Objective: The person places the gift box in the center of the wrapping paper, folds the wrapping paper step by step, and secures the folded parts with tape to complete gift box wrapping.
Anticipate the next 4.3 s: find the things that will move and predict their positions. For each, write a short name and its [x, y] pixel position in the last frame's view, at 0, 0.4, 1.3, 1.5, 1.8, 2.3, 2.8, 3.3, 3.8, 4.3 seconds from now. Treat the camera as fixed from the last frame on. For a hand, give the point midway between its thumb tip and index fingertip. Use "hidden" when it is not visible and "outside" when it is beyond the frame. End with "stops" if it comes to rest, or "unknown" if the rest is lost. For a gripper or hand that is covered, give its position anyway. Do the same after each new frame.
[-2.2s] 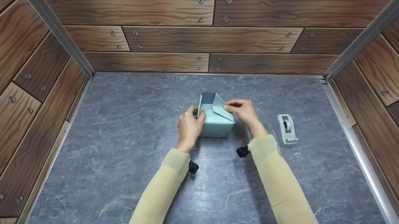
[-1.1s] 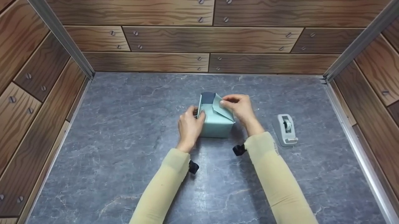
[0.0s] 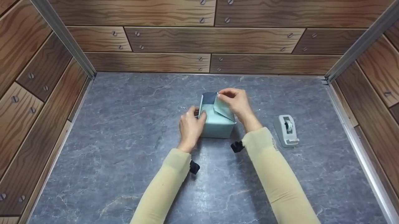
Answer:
left hand: [209, 113] [209, 113] [209, 113] [209, 113] [209, 112] [205, 119] [205, 118] [205, 115] [206, 113] [208, 105]
right hand: [223, 98] [223, 98] [233, 111] [233, 112] stops

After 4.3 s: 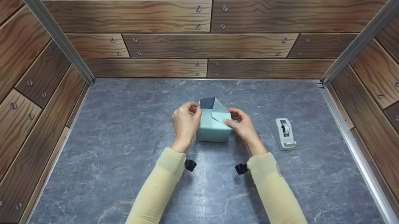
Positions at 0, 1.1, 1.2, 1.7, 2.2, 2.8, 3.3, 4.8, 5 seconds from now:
left hand: [205, 109] [204, 117] [205, 119] [210, 123] [213, 126] [218, 126] [220, 126] [208, 115] [207, 115]

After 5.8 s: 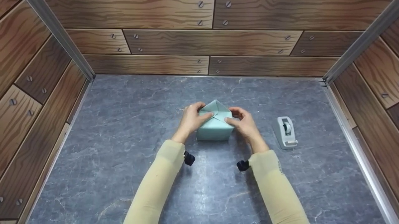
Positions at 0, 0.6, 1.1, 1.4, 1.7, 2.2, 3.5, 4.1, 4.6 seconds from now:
left hand: [216, 114] [217, 111] [215, 111] [216, 109] [216, 108] [219, 106] [210, 113] [211, 115] [216, 124]

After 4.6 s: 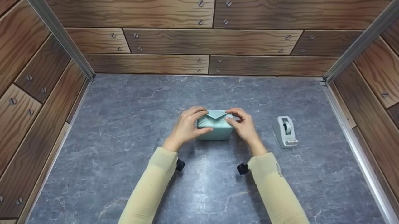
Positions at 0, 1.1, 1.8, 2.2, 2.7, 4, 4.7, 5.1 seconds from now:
right hand: [231, 118] [224, 126] [225, 127] [225, 127] [225, 127] [223, 126] [245, 121] [283, 122]

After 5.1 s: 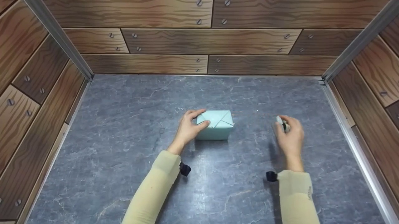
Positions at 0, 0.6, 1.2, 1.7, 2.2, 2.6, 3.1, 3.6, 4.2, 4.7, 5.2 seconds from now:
piece of clear tape: hidden hidden hidden hidden hidden hidden [291, 138] [293, 144] [295, 146] [293, 145] [292, 145]
right hand: [282, 122] [295, 135] [294, 139] [295, 140] [296, 141] [295, 138] [296, 141] [298, 147] stops

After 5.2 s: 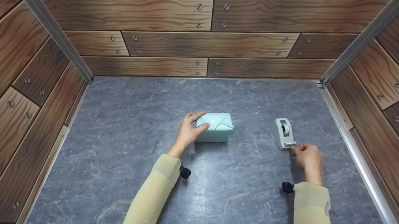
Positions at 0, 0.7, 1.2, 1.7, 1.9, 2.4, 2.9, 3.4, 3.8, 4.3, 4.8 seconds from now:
piece of clear tape: [291, 147] [292, 148] [287, 146] [257, 141] [240, 137] [216, 130] [214, 128] stops
right hand: [297, 152] [298, 153] [289, 152] [263, 148] [246, 146] [221, 136] [219, 134] stops

